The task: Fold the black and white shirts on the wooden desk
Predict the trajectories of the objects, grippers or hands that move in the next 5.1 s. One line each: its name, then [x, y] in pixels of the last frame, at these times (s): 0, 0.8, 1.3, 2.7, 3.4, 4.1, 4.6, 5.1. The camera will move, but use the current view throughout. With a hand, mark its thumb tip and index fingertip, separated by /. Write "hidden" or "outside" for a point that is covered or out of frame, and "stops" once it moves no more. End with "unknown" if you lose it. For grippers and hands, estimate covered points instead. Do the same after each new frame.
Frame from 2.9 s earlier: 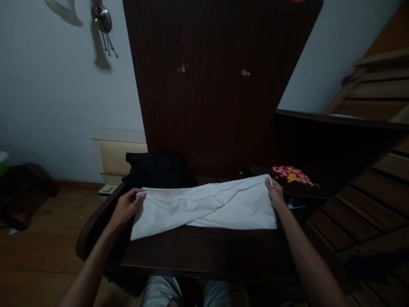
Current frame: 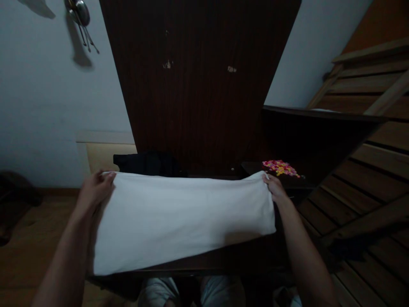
white shirt: [185, 217] [184, 225] [182, 229] stops
left hand: [114, 177]/[114, 176] [127, 190]/[125, 184] [180, 206]/[181, 207] [188, 198]/[192, 194] [193, 196]/[195, 196] [189, 202]/[193, 200] [186, 195]/[190, 192] [193, 201]/[194, 198]
right hand: [259, 176]/[261, 179] [241, 188]/[239, 185] [212, 195]/[212, 195] [207, 198]/[203, 196] [205, 199]/[203, 200] [204, 198]/[203, 197] [204, 193]/[204, 193] [202, 192]/[201, 192]

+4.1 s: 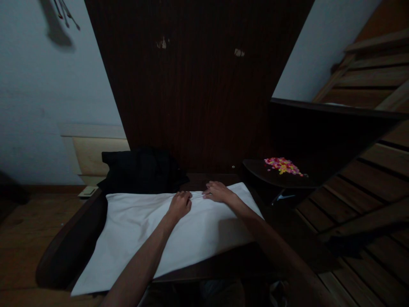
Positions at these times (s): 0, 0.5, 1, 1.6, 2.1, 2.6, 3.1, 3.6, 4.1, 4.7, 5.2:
white shirt: [180, 230] [181, 230] [181, 230] [176, 230] [176, 229] [178, 230] [178, 226] [177, 226] [179, 228] [207, 217] [213, 210]
left hand: [188, 201]/[191, 199] [185, 195]/[189, 191] [192, 201]/[193, 197] [187, 203]/[187, 192] [180, 205]/[180, 193] [188, 214]/[188, 199] [162, 202]/[165, 195] [126, 202]/[123, 201] [153, 205]/[148, 209] [204, 181]/[201, 182] [212, 245]/[209, 218]
right hand: [204, 198]/[202, 196] [203, 192]/[203, 192] [201, 191]/[200, 191] [223, 194]/[222, 189] [216, 196]/[217, 186] [219, 193]/[220, 184] [201, 201]/[201, 190] [200, 202]/[200, 192] [199, 201]/[196, 192] [212, 199]/[207, 192] [224, 198]/[222, 196]

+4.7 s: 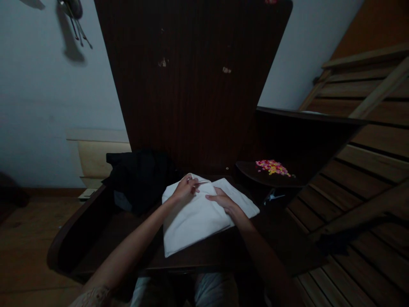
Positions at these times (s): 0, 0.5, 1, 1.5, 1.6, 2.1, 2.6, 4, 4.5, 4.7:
white shirt: [201, 213] [208, 208] [198, 212] [200, 211] [202, 211] [208, 214] [208, 213] [210, 216] [208, 207] [209, 208]
left hand: [199, 179]/[196, 181] [205, 239]/[204, 215] [180, 238]/[190, 216] [178, 231]/[195, 211] [176, 232]/[196, 213] [172, 237]/[189, 220] [172, 237]/[188, 219] [174, 238]/[188, 225] [230, 251]/[225, 246] [222, 228]/[222, 228]
right hand: [205, 196]/[202, 191] [218, 197]/[217, 196] [210, 212]/[205, 199] [218, 204]/[213, 190] [225, 206]/[219, 192] [227, 196]/[225, 195] [231, 201]/[234, 192] [209, 218]/[214, 205] [215, 200]/[213, 191] [215, 201]/[220, 192]

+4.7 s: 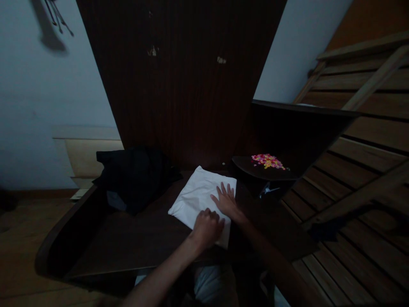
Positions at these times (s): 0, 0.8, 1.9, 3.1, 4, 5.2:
left hand: [219, 222]/[219, 222] [175, 205]/[173, 195] [185, 201]/[178, 195] [184, 186]/[189, 177] unknown
right hand: [212, 196]/[216, 187] [222, 230]/[225, 221] [231, 213]/[231, 207] [224, 184]/[224, 178] [208, 192]/[207, 185] [221, 241]/[218, 215]

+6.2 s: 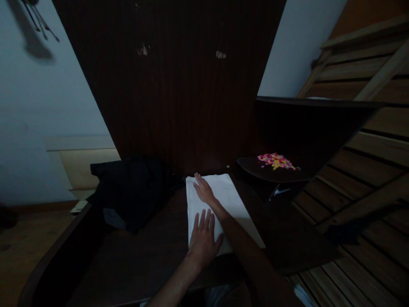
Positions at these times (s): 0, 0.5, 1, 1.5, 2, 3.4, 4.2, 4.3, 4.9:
white shirt: [217, 213] [222, 213] [224, 214] [218, 213] [217, 205] [213, 197] stops
left hand: [222, 235]/[214, 214] [230, 232]/[218, 211] [221, 235]/[217, 213] [212, 214]/[207, 202] [212, 209]/[209, 195] [203, 197]/[202, 188] [209, 193]/[204, 184] [208, 193]/[203, 184] [184, 183]/[183, 172]
right hand: [194, 184]/[194, 176] [219, 189]/[221, 182] [221, 197]/[223, 188] [221, 197]/[227, 189] [219, 193]/[222, 185] [220, 186]/[226, 179] [219, 185]/[222, 178] [218, 185]/[221, 179] [215, 186]/[218, 179]

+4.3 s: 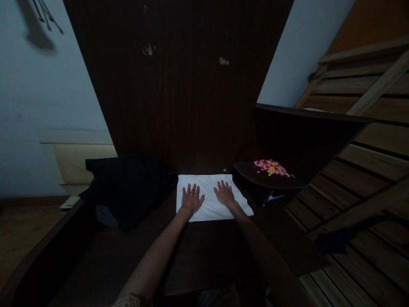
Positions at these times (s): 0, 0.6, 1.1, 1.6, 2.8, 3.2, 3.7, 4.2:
black shirt: [126, 188] [126, 188] [130, 188] [176, 197] [187, 196] [188, 201] [195, 199] [198, 198]
left hand: [204, 196]/[199, 187] [180, 184]/[180, 173] [134, 159]/[136, 156] [182, 134]/[186, 138] [142, 171]/[146, 166] [163, 182]/[163, 170] [169, 192]/[176, 188] [153, 192]/[159, 185]
right hand: [214, 188]/[218, 182] [211, 189]/[214, 182] [211, 189]/[213, 183] [196, 187]/[191, 183] [240, 182]/[237, 179] [221, 199]/[225, 197] [244, 191]/[242, 191] [246, 152]/[244, 155]

